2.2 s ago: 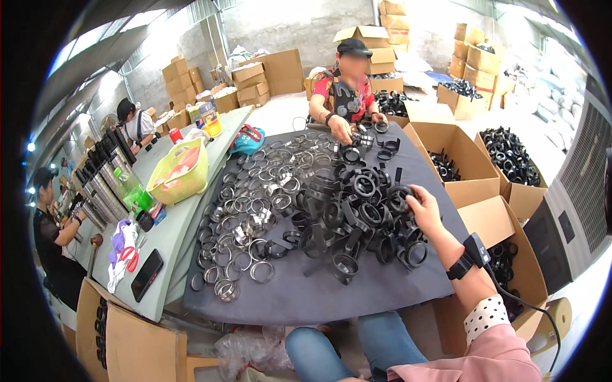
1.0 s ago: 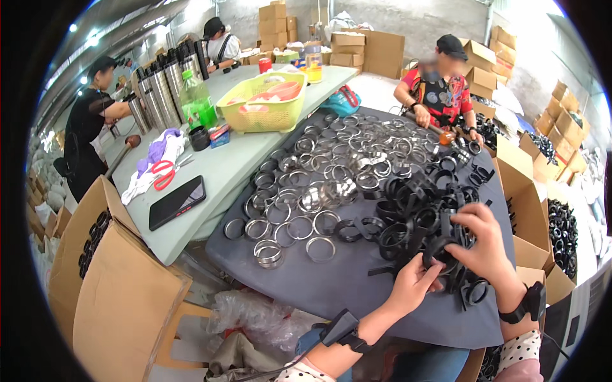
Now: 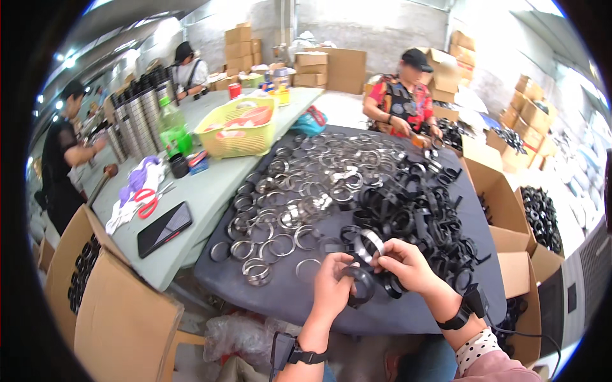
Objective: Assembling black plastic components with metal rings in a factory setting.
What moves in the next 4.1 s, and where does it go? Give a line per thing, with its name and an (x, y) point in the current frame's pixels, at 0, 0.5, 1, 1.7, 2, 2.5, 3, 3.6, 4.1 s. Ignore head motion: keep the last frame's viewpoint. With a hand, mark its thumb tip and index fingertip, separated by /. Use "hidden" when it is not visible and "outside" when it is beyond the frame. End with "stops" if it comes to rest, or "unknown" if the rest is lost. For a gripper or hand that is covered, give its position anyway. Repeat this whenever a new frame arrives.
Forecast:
black plastic ring with handle: (357, 285) (418, 299) (449, 271) (452, 308) (450, 306) (443, 312) stops
shiny metal ring: (368, 246) (462, 255) (501, 263) (472, 307) (472, 302) (487, 292) (478, 295) (441, 311) (441, 311)
left hand: (352, 269)/(353, 261) (407, 289)/(408, 279) (434, 304)/(441, 280) (434, 320)/(433, 298) (432, 318)/(430, 302) (426, 324)/(419, 316) (428, 321)/(422, 311) (427, 324)/(420, 317) (426, 326)/(418, 318)
right hand: (378, 257)/(375, 255) (465, 266)/(466, 245) (501, 279)/(503, 259) (475, 299)/(470, 298) (466, 302)/(470, 293) (474, 300)/(483, 279) (459, 311)/(472, 284) unknown

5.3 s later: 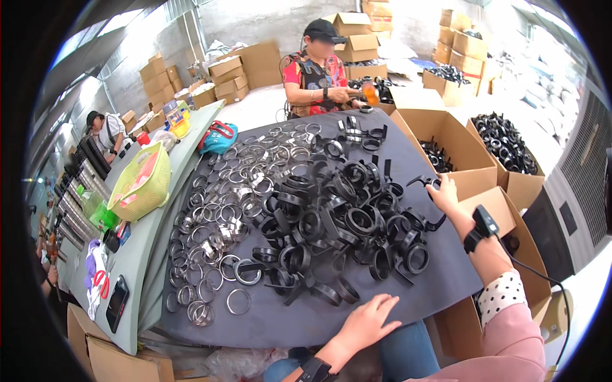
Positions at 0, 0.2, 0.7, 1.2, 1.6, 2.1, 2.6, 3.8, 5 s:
black plastic ring with handle: (430, 183) (418, 177) (379, 158) stops
shiny metal ring: (434, 184) (420, 178) (379, 156) stops
black plastic ring with handle: (419, 220) (419, 220) (419, 220) (422, 214) (425, 207) (357, 282) (330, 301) (378, 305) (380, 308)
shiny metal ring: (238, 302) (238, 302) (238, 302) (238, 302) (238, 302) (238, 302) (238, 302) (376, 286) (409, 303)
left hand: (398, 323)/(395, 299) (397, 326)/(396, 304) (395, 327)/(396, 304) (398, 320)/(399, 301) (388, 318)/(386, 301) (358, 296)/(374, 285) (343, 315)/(328, 302) (378, 321)/(367, 311) (376, 324)/(365, 315)
right hand: (428, 187)/(442, 175) (413, 174)/(431, 168) (391, 157)/(394, 161) (422, 199)/(424, 198) (434, 210)/(438, 206) (385, 322)/(390, 322) (310, 269)/(302, 267) (387, 289)/(376, 278) (410, 310)/(407, 290)

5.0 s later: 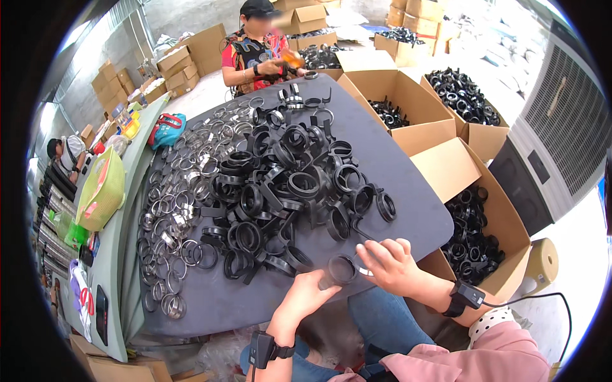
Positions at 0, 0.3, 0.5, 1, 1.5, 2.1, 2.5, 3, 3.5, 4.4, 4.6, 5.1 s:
black plastic ring with handle: (341, 270) (342, 270) (341, 271) (338, 269) (338, 271) (370, 136) (330, 126) stops
shiny metal ring: (367, 262) (353, 266) (344, 269) (340, 266) (339, 268) (376, 135) (331, 123) stops
shiny metal ring: hidden hidden hidden hidden hidden hidden hidden (170, 241) (167, 233) (376, 256) (401, 237) (427, 239)
left hand: (339, 289)/(327, 280) (343, 287)/(330, 283) (346, 286)/(333, 284) (347, 285)/(333, 283) (348, 286)/(335, 282) (282, 263)/(270, 254) (197, 264)/(182, 260) (186, 252)/(181, 252) (168, 236)/(159, 235) (318, 254)/(322, 246) (343, 249)/(335, 242) (370, 251)/(354, 232)
right hand: (372, 270)/(362, 248) (355, 278)/(345, 253) (339, 285)/(339, 250) (339, 277)/(339, 249) (339, 278)/(338, 248) (379, 129)/(389, 130) (353, 119)/(358, 121) (369, 205)/(369, 199) (309, 266)/(306, 256) (363, 281)/(385, 239) (386, 262)/(415, 209) (417, 254)/(442, 243)

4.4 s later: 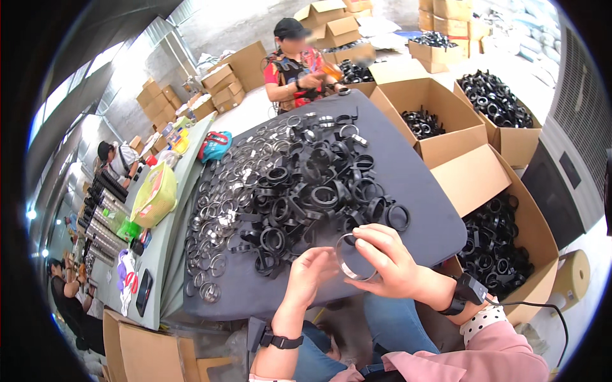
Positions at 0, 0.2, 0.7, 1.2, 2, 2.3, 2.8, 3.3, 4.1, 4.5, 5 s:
shiny metal ring: (356, 256) (387, 242) (424, 241) (425, 238) (433, 226) (418, 241) (384, 263) (357, 266) (354, 266) (406, 159) (378, 134)
black plastic ring with handle: hidden hidden (376, 239) (374, 231) (357, 250) (355, 258) (361, 265) (354, 270) (351, 271) (401, 160) (378, 136)
left hand: (325, 254)/(331, 248) (356, 253)/(351, 247) (382, 257)/(369, 239) (384, 237)/(366, 222) (348, 265)/(348, 257) (350, 276)/(348, 263) (354, 281)/(343, 269) (358, 286)/(349, 276) (359, 285)/(349, 274) (299, 260)/(291, 256) (236, 249)/(233, 247)
right hand: (351, 277)/(354, 241) (377, 265)/(392, 218) (412, 261)/(430, 251) (416, 259)/(423, 232) (424, 254)/(442, 209) (409, 260)/(420, 233) (382, 279)/(379, 251) (359, 279)/(356, 251) (359, 272)/(356, 250) (415, 156)/(417, 150) (383, 133)/(389, 136)

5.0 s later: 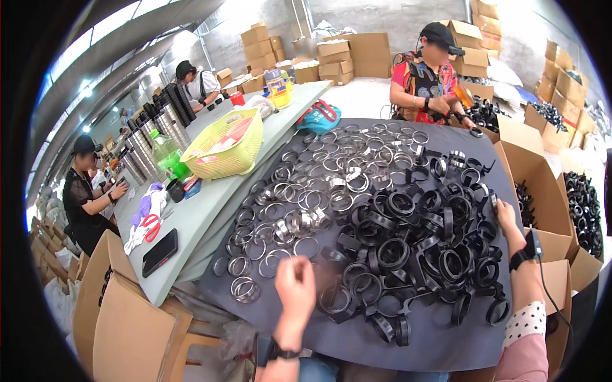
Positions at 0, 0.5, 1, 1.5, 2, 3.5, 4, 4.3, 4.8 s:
black plastic ring with handle: (497, 311) (496, 310) (475, 311) (474, 307) hidden hidden hidden hidden hidden
black plastic ring with handle: hidden hidden hidden hidden (301, 298) (445, 358) (450, 362) (441, 360) (442, 360)
shiny metal ring: hidden hidden hidden hidden hidden (477, 355) (468, 366) (446, 359) (448, 359)
left hand: (308, 267)/(304, 264) (289, 243)/(289, 236) (288, 259)/(283, 240) (313, 285)/(310, 275) (314, 306)/(310, 293) (419, 362)/(419, 331) (416, 362)/(409, 347) (414, 363)/(410, 350) (422, 366)/(415, 354)
right hand: (496, 201)/(497, 205) (496, 318)/(504, 298) (458, 326)/(485, 296) (468, 315)/(488, 291) (369, 281)/(363, 268) (447, 357)/(461, 332) (433, 362)/(456, 332) (422, 359)/(438, 332) (426, 363)/(438, 334)

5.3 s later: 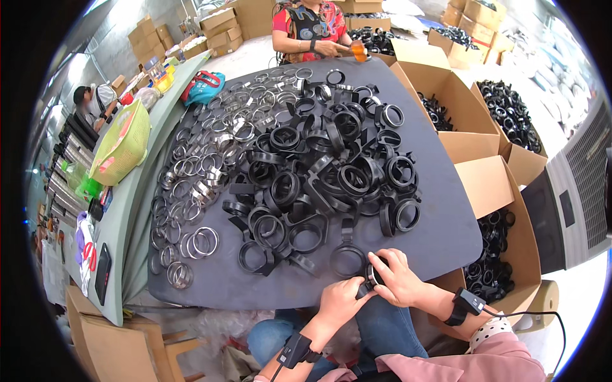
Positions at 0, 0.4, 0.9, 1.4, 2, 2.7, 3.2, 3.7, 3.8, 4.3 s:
black plastic ring with handle: (372, 277) (367, 275) (453, 173) (410, 134) stops
shiny metal ring: (376, 273) (371, 271) (461, 177) (412, 133) stops
black plastic ring with handle: (348, 260) (348, 260) (348, 260) (347, 237) (296, 286) (215, 282) (269, 275) (246, 245) (254, 253) (354, 290)
shiny metal ring: (205, 242) (205, 242) (205, 242) (205, 242) (205, 242) (215, 236) (295, 249) (410, 267) (410, 267) (404, 264)
left hand: (376, 291)/(363, 283) (374, 289)/(361, 279) (350, 294)/(336, 275) (361, 248)/(338, 235) (286, 273)/(285, 278) (232, 270)/(225, 264) (282, 273)/(278, 269) (239, 232)/(229, 221) (238, 232)/(244, 228) (311, 267)/(319, 269)
right hand: (375, 289)/(372, 255) (370, 284)/(367, 253) (458, 177)/(464, 163) (415, 139)/(422, 130) (348, 265)/(345, 260) (216, 251)/(213, 220) (303, 264)/(281, 225) (397, 289)/(410, 242) (398, 284)/(408, 240) (399, 268)/(402, 241)

